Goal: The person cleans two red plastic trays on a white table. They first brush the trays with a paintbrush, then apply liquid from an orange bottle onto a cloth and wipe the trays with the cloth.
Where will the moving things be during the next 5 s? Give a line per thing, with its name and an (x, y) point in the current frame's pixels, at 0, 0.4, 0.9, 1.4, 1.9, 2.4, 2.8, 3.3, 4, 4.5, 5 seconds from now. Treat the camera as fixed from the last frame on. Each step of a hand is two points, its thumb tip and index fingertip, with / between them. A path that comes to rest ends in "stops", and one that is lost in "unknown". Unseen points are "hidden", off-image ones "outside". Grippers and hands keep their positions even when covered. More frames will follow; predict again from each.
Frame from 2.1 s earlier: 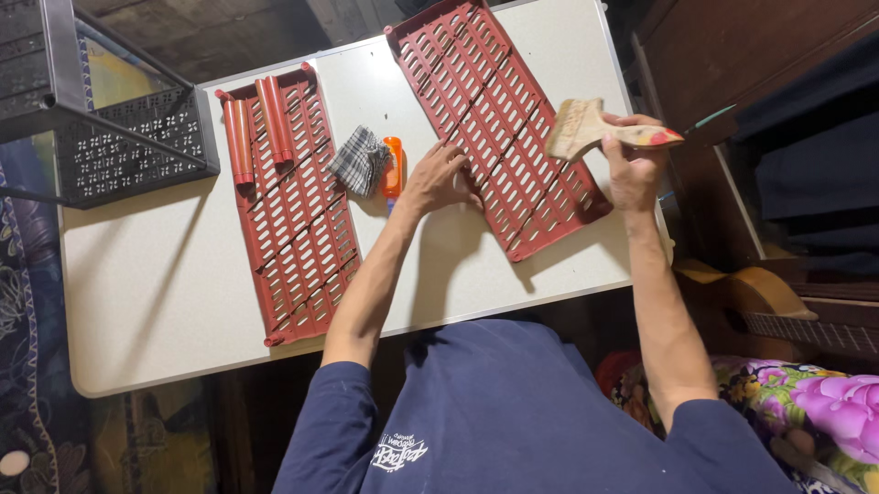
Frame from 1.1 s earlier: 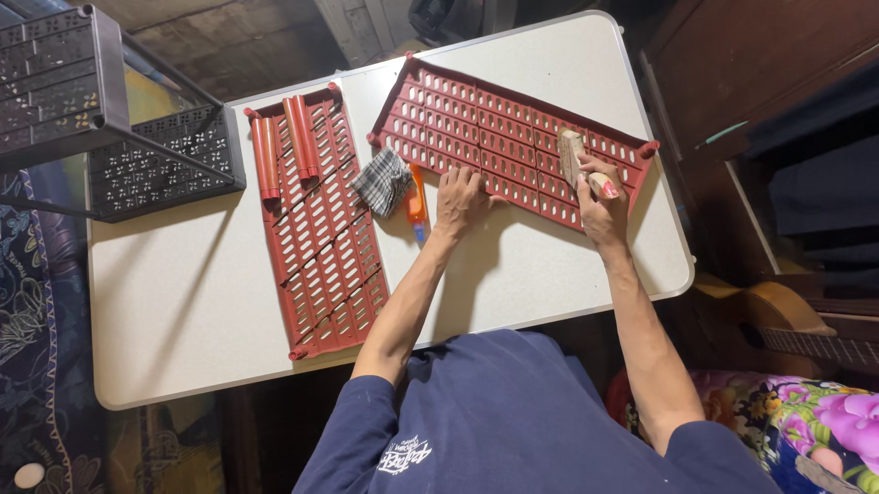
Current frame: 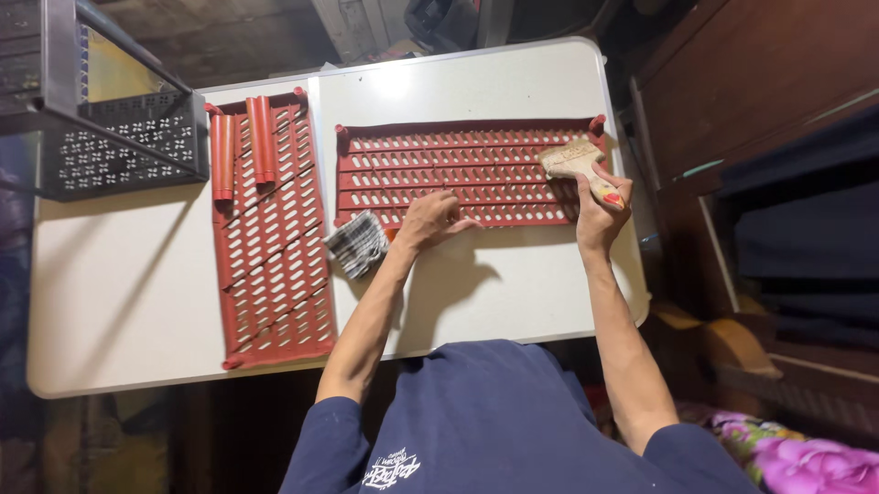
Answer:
wooden paintbrush: (582, 169) (592, 155) (578, 144) (614, 86) (593, 106) (605, 125) (597, 139) (629, 106) (643, 64) (571, 111) (598, 97)
left hand: (475, 225)/(452, 214) (482, 198)/(466, 156) (483, 201)/(466, 163) stops
right hand: (580, 175)/(599, 175) (588, 158)/(604, 157) (581, 142)/(597, 138) (591, 115)/(598, 112) (576, 131)/(582, 128) (589, 146)/(596, 135) (584, 161)/(591, 160) (629, 115)/(643, 107) (629, 102)/(638, 81) (573, 100)/(579, 102) (578, 81)/(594, 78)

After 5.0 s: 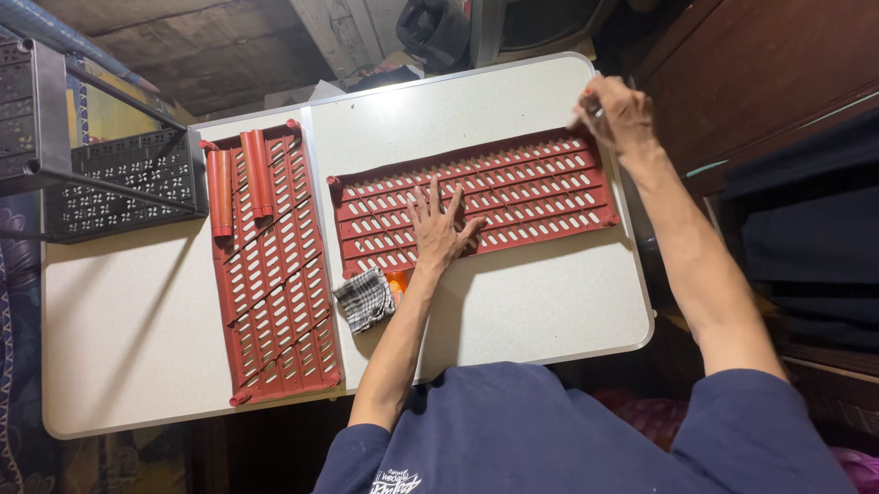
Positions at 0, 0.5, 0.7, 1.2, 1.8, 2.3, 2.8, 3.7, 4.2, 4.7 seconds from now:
wooden paintbrush: (591, 115) (591, 148) (621, 178) (608, 173) (614, 162) (599, 142) (554, 176) (508, 202) (524, 190) (551, 195)
right hand: (569, 100)/(586, 96) (587, 139)/(607, 139) (623, 166)/(633, 165) (616, 166)/(629, 168) (608, 169)/(618, 167) (600, 132)/(606, 132) (562, 149)/(566, 148) (508, 202)/(504, 205) (534, 179)/(541, 179) (554, 183)/(558, 185)

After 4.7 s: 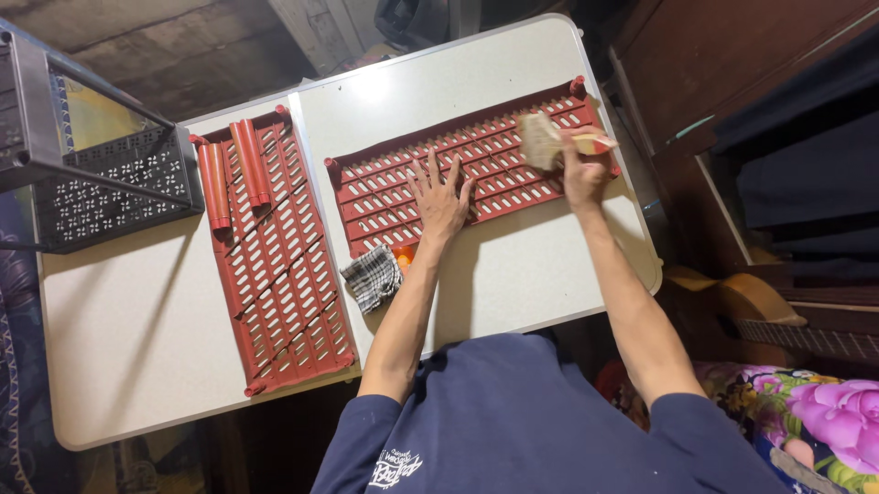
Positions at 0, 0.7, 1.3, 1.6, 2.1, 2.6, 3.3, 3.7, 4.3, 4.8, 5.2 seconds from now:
wooden paintbrush: (558, 141) (531, 158) (554, 139) (524, 145) (534, 131) (535, 148) (578, 123) (573, 144) (526, 146) (497, 154) (418, 173)
left hand: (473, 180)/(457, 154) (470, 179)/(455, 153) (469, 177)/(452, 152) (468, 178)/(453, 151) (469, 180)/(454, 153) (470, 180)/(454, 152) (533, 186)/(517, 167) (473, 171)/(461, 155) (418, 183)/(391, 162) (411, 189)/(390, 165) (407, 191)/(394, 166)
right hand: (559, 128)/(563, 130) (539, 155)/(534, 155) (547, 123)/(550, 117) (514, 147)/(522, 132) (518, 131)/(525, 124) (528, 140)/(532, 127) (575, 97)/(577, 99) (582, 104)/(578, 105) (532, 120)/(527, 125) (506, 132)/(500, 129) (437, 176)/(437, 175)

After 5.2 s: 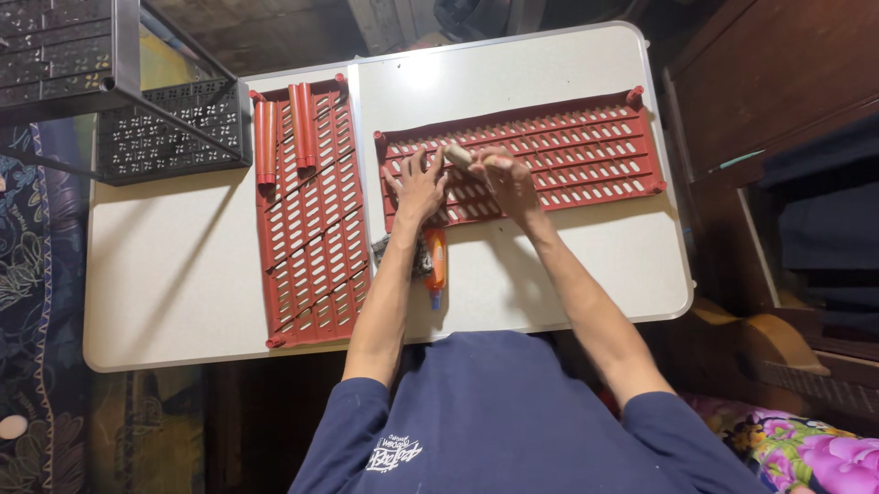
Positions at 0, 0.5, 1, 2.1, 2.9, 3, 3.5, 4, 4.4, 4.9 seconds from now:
wooden paintbrush: (470, 161) (512, 167) (557, 165) (649, 137) (684, 139) (706, 123) (672, 102) (671, 102) (669, 105) (665, 106)
left hand: (449, 178)/(440, 152) (450, 178)/(443, 150) (472, 185)/(461, 153) (501, 187)/(488, 149) (567, 203)/(552, 153) stops
right hand: (487, 167)/(488, 165) (525, 159)/(529, 153) (575, 149)/(571, 149) (634, 132)/(647, 132) (682, 128)/(690, 115) (696, 118)/(702, 111) (672, 90)/(682, 92) (664, 84)/(680, 80) (661, 97)/(676, 98) (663, 91)/(677, 88)

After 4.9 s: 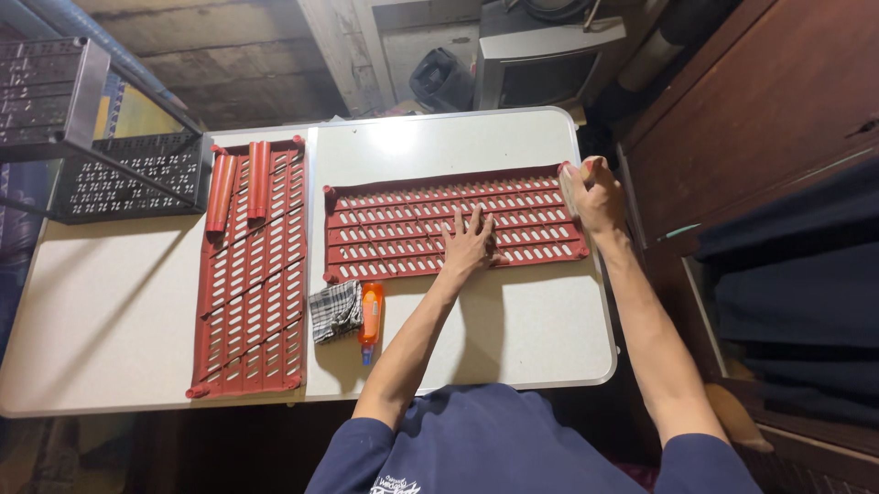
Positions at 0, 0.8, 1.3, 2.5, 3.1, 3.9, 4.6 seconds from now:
red slotted plastic tray: (452, 224) (447, 227) (448, 228) (433, 233) (446, 217) (443, 210) (440, 206)
wooden paintbrush: (575, 184) (545, 189) (470, 221) (327, 256) (337, 243) (338, 189) (331, 189)
left hand: (504, 265)/(491, 216) (480, 253)/(464, 205) (400, 260)/(379, 217) (327, 254)/(326, 218) (317, 222)/(323, 207) (309, 227)/(314, 210) (321, 228)/(314, 207)
right hand: (572, 171)/(586, 169) (544, 182)/(552, 179) (461, 220)/(465, 220) (331, 247)/(337, 243) (345, 234)/(347, 231) (341, 176)/(344, 176) (341, 170)/(346, 168)

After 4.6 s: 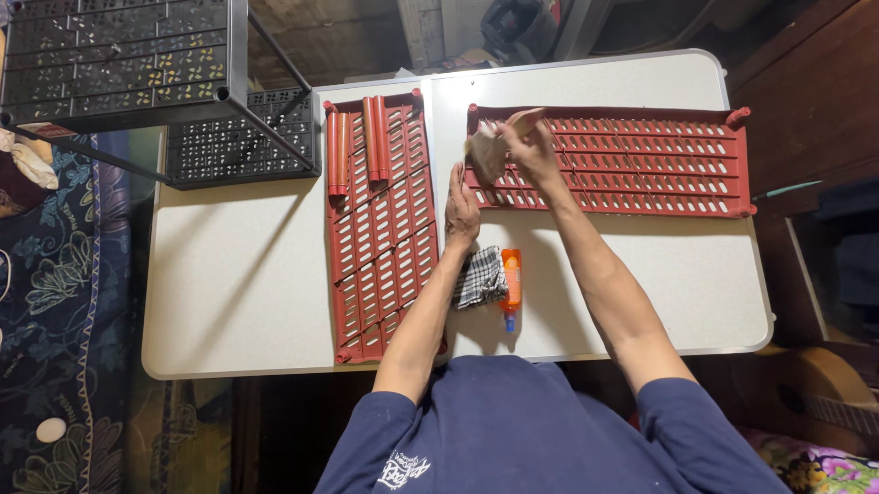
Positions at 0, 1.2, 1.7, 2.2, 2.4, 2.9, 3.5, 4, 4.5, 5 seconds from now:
red slotted plastic tray: (607, 162) (610, 160) (612, 161) (613, 160) (615, 161) (619, 162) (646, 163) (640, 162) (626, 162) (628, 162)
wooden paintbrush: (497, 144) (496, 147) (520, 125) (536, 143) (561, 139) (634, 154) (672, 167) (707, 155) (729, 163) (644, 164)
left hand: (464, 187)/(456, 165) (467, 186)/(459, 162) (470, 186)/(461, 163) (473, 185)/(463, 163) (489, 188)/(472, 163) (526, 185)/(510, 161) (571, 152)/(566, 153) (549, 170)/(551, 153) (549, 189)/(534, 165) (558, 185)/(543, 160)
right hand: (513, 122)/(515, 120) (514, 122)/(515, 121) (519, 122)/(524, 119) (538, 135)/(543, 130) (568, 140)/(572, 135) (673, 152)/(668, 151) (720, 156)/(697, 155) (725, 151)/(719, 146) (737, 143)/(734, 143) (662, 143)/(653, 147)

